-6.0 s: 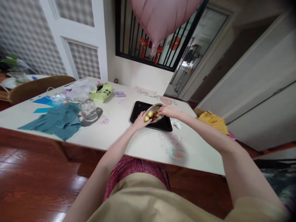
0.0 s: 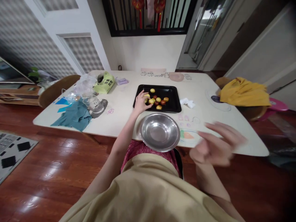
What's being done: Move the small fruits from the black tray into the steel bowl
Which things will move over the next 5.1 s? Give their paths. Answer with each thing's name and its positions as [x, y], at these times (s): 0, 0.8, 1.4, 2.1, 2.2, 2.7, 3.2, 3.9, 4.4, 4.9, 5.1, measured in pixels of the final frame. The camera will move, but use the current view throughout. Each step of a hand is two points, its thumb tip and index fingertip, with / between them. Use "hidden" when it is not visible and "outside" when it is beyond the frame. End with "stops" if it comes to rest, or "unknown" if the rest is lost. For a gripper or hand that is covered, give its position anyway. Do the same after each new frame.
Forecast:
small yellow-green fruit: hidden [163, 122] [160, 128] stops
small yellow fruit: [153, 91] [153, 91] [153, 91] [153, 91] [153, 91] [153, 91] [154, 91] [156, 91] [157, 114] [155, 125] [155, 126]
left hand: [151, 104]/[150, 101] [157, 124]/[159, 118] [154, 121]/[156, 120] [166, 125]/[169, 121] [171, 127]/[174, 123] [176, 139]/[180, 133] [157, 97]/[161, 96] [156, 93]/[159, 91] [163, 118]/[161, 111] [156, 128]/[158, 124] [154, 128]/[158, 125]
right hand: [186, 131]/[182, 125] [161, 124]/[161, 119] [161, 130]/[157, 126] [132, 151]/[132, 152] [128, 153]/[128, 153] [134, 148]/[134, 149] [178, 123]/[175, 125] [178, 121]/[176, 123] [176, 121]/[174, 124] stops

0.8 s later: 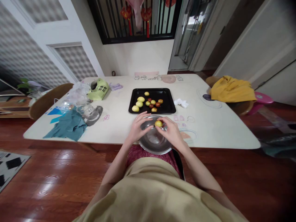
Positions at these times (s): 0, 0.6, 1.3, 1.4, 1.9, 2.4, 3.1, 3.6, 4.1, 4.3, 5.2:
small yellow-green fruit: [159, 124] [157, 130] stops
small yellow fruit: [147, 94] [147, 94] [147, 94] [147, 94] [147, 94] [148, 94] [150, 94] [152, 117] [151, 128] stops
left hand: [153, 126]/[154, 121] [149, 124]/[152, 123] [161, 126]/[165, 122] [166, 128]/[169, 124] [173, 139]/[176, 133] [151, 100]/[155, 98] [151, 96]/[153, 94] [158, 120]/[155, 114] [153, 130]/[155, 126] [151, 131]/[154, 128] [143, 121]/[147, 124]
right hand: [157, 126]/[156, 122] [157, 132]/[154, 128] [130, 157]/[129, 157] [125, 159]/[126, 159] [131, 153]/[131, 154] [172, 124]/[170, 126] [174, 121]/[171, 124] [171, 122]/[170, 125] stops

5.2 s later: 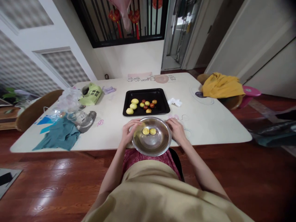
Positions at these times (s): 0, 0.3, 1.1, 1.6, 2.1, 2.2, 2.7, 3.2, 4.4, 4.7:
small brown-yellow mottled fruit: [154, 102] [154, 102] [155, 102] [162, 115] [158, 133] stops
left hand: [137, 124]/[141, 126] [136, 124]/[143, 127] [135, 123]/[143, 126] [135, 124]/[143, 127] [135, 123]/[143, 127] [135, 123]/[143, 127] [135, 123]/[143, 127] [135, 124]/[143, 127] [132, 119]/[140, 122] [141, 104]/[144, 103]
right hand: [165, 124]/[164, 125] [166, 122]/[164, 123] [156, 105]/[152, 102] [162, 119]/[160, 113] [160, 136]/[155, 134] [160, 137]/[154, 135] [159, 138]/[154, 135] [158, 137]/[155, 135] [170, 125]/[163, 125] [170, 127]/[163, 127]

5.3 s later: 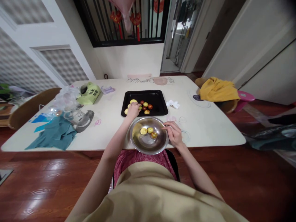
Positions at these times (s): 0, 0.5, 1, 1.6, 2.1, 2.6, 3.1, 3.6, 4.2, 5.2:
small yellow-green fruit: [140, 108] [138, 115] [142, 135] [143, 137] [147, 141] stops
small brown-yellow mottled fruit: [147, 112] [147, 112] [147, 112] [147, 112] [147, 112] [145, 112] [144, 112] [144, 110] [143, 110] [141, 138]
left hand: [140, 110]/[142, 106] [140, 117]/[141, 111] [141, 139]/[144, 134] [142, 140]/[144, 136] [143, 119]/[146, 118] [147, 113]/[151, 114] [143, 113]/[147, 110] [144, 113]/[147, 108] [145, 113]/[144, 107] [143, 140]/[146, 137]

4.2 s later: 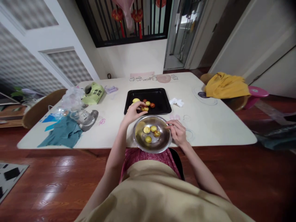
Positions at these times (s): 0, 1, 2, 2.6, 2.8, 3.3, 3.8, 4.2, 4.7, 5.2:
small brown-yellow mottled fruit: [145, 109] [144, 137] stops
small red-brown fruit: [153, 105] [153, 105] [153, 105] [153, 105] [156, 106] [152, 132] stops
left hand: [148, 112]/[146, 106] [146, 139]/[149, 136] [137, 127]/[145, 125] [136, 127]/[146, 125] [136, 127]/[146, 125] [136, 127]/[145, 126] [137, 127]/[146, 126] [136, 126]/[145, 126] [136, 126]/[145, 126] [138, 115]/[142, 112]
right hand: [171, 127]/[165, 129] [171, 127]/[165, 129] [156, 107]/[154, 107] [153, 108]/[151, 105] [156, 109]/[154, 105] [153, 135]/[147, 132] [152, 137]/[146, 135] [159, 129]/[156, 130] [171, 124]/[165, 124] [171, 123]/[165, 123]

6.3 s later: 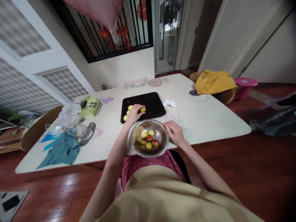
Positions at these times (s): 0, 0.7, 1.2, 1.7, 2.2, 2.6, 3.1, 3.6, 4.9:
small yellow speckled fruit: [143, 109] [154, 134] stops
small red-yellow fruit: [138, 110] [138, 110] [138, 110] [138, 110] [138, 110] [138, 110] [138, 110] [140, 110] [154, 130]
left hand: [145, 112]/[146, 108] [155, 137]/[158, 132] [155, 136]/[158, 134] [140, 129]/[142, 128] [134, 130]/[140, 130] [136, 132]/[142, 130] stops
right hand: [166, 126]/[160, 126] [166, 126]/[160, 126] [165, 126]/[160, 127] [166, 126]/[160, 126] [166, 126]/[160, 127] [166, 125]/[162, 126] [147, 113]/[143, 111] [142, 113]/[139, 112] [157, 131]/[152, 132]

